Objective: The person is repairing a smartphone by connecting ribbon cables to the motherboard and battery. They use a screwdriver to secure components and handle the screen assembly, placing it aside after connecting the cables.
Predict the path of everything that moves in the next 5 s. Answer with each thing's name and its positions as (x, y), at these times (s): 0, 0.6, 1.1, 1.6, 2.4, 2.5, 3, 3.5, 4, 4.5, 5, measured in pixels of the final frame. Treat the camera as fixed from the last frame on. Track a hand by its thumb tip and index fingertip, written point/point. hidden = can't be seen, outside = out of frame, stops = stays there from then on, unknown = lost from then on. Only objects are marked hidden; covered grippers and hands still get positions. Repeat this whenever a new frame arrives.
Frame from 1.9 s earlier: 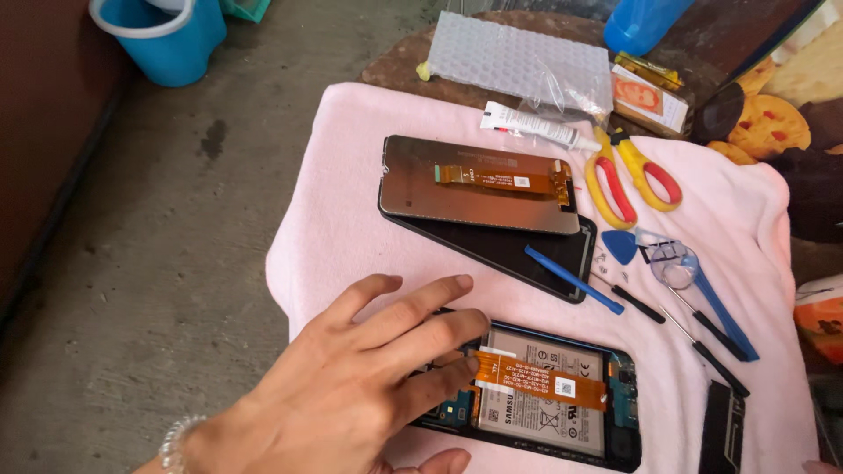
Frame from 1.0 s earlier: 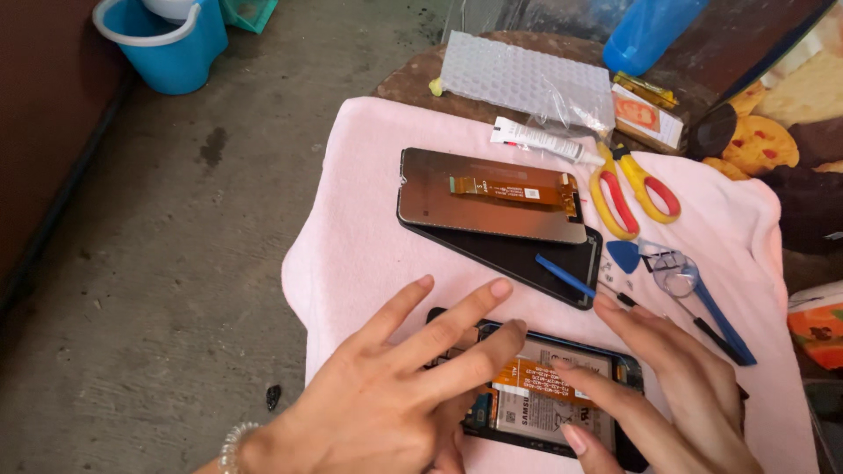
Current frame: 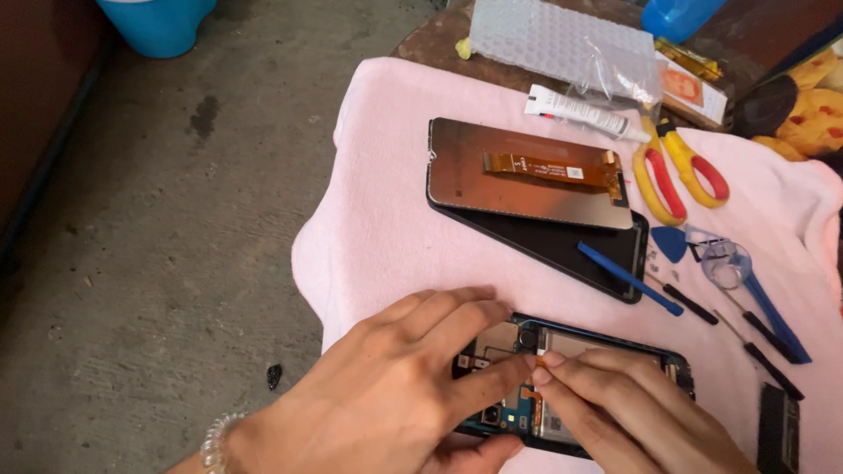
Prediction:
opened smartphone body: (553, 384) (547, 381) (548, 375) (553, 383) (562, 385) (562, 385) (562, 385) (555, 395) (568, 402) (580, 394) (641, 377)
wide orange ribbon cable: (540, 363) (537, 358) (559, 369) (582, 380) (596, 374) (581, 367) (578, 382) (592, 373) stops
left hand: (501, 455)/(517, 376) (507, 444)/(514, 369) (508, 440)/(491, 365) (500, 431)/(479, 370) outside/(458, 431) outside/(455, 464) (473, 432)/(503, 356) (483, 466)/(512, 285) (490, 460)/(525, 291) (484, 448)/(525, 283) (547, 427)/(576, 279)
right hand: (569, 429)/(548, 365) (555, 431)/(540, 365) (564, 435)/(550, 381) (575, 430)/(538, 393) (626, 381)/(586, 351) (610, 381)/(572, 348) (563, 404)/(556, 360) (552, 469)/(583, 294) (620, 408)/(647, 290) (755, 290)/(733, 265) (682, 311)/(686, 296)

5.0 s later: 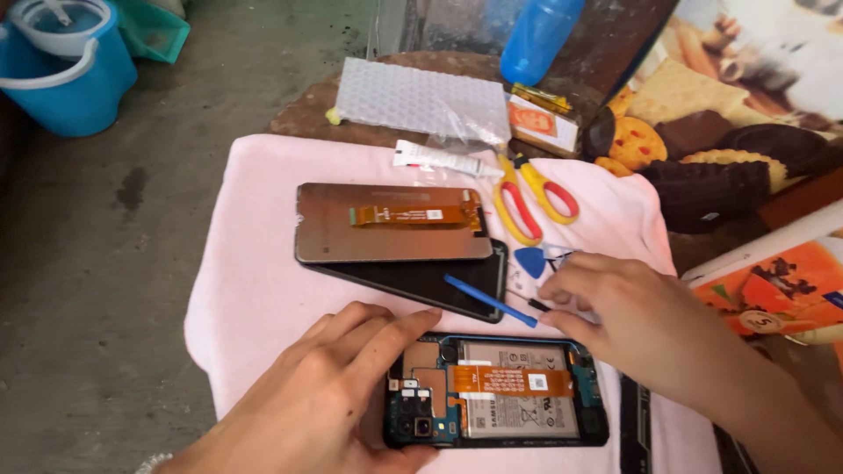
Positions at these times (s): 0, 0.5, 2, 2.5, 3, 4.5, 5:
small black screwdriver: (537, 304) (664, 313) (620, 340) (642, 365) (639, 370) (672, 315) (574, 369)
left hand: (422, 452)/(429, 313) (506, 294)/(511, 286) (526, 339)/(540, 337) (528, 360)/(557, 321) (533, 373)/(561, 333) (520, 285)/(537, 256) (373, 318)/(380, 243)
right hand: (550, 321)/(556, 306) (637, 333)/(638, 309) (651, 345)/(632, 337) (688, 383)/(649, 356) (688, 381)/(653, 355) (672, 306)/(653, 293) (561, 436)/(562, 342)

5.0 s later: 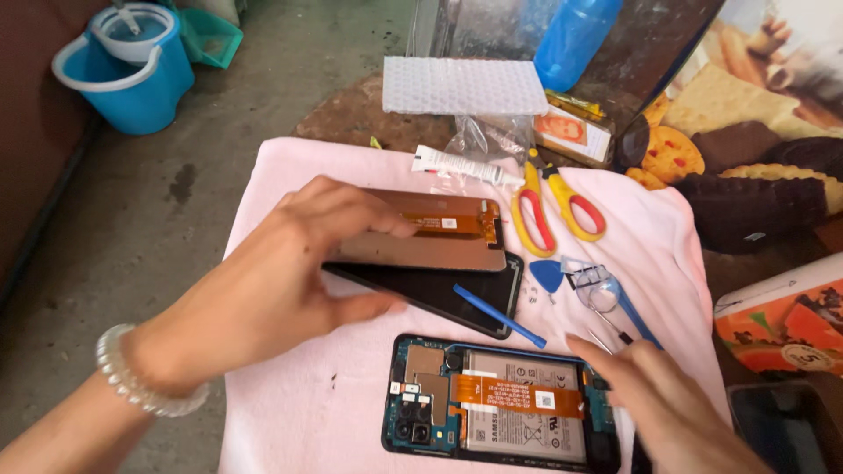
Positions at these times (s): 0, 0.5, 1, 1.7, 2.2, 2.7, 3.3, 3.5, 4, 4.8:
opened smartphone body: (501, 402) (494, 411) (491, 417) (482, 425) (505, 432) stops
phone screen assembly: (415, 230) (410, 230) (418, 222) (422, 232) (434, 208) (416, 189) (415, 219) (415, 222) (441, 209) (422, 221)
small black screwdriver: (599, 382) hidden hidden hidden hidden hidden (518, 236) (543, 215) (618, 300) (607, 369)
left hand: (393, 313)/(404, 239) (386, 324)/(408, 201) (386, 286)/(408, 164) (384, 282)/(418, 172) (393, 251)/(412, 159) (381, 239)/(391, 158) (380, 265)/(393, 172) (388, 270)/(406, 185) (421, 260)/(439, 175) (502, 322)/(525, 331)
right hand: (582, 450)/(589, 353) (564, 459)/(561, 355) (565, 442)/(579, 410) (610, 427)/(617, 398) (679, 374)/(673, 333) (535, 320)/(540, 259) (516, 244)/(512, 235) (529, 230)/(536, 221) (571, 315)/(579, 307) (546, 341)/(538, 310)

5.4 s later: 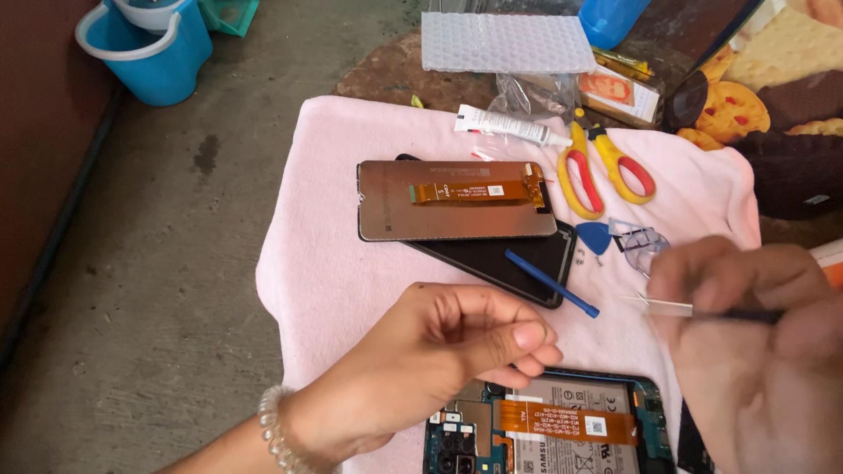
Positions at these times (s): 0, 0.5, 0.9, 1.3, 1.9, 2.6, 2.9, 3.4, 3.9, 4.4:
opened smartphone body: (547, 428) (547, 428) (547, 428) (547, 428) (547, 428) (547, 428) (531, 425) (523, 416) (516, 400) (518, 398)
small black screwdriver: (711, 311) (677, 354) (656, 363) (660, 369) (646, 351) (636, 350) (568, 386) (560, 385) (552, 394) (542, 399)
tiny screw: hidden (541, 354) (549, 360) (549, 344) (539, 340) (509, 399) (498, 420) (496, 414) (487, 418) (482, 418)
left hand: (528, 333)/(544, 345) (525, 355)/(543, 360) (530, 352)/(549, 361) (529, 346)/(551, 353) (524, 336)/(551, 350) (504, 356)/(521, 338) (418, 446)/(474, 334) (443, 467)/(470, 322) (446, 461)/(471, 323) (449, 464)/(473, 334)
right hand: (832, 296)/(710, 317) (702, 340)/(651, 339) (676, 350)/(631, 352) (662, 360)/(629, 348) (649, 338)/(615, 334) (650, 339)/(607, 339) (560, 371)/(553, 375) (552, 373)/(542, 377) (539, 386)/(530, 391) (524, 397)/(518, 397)

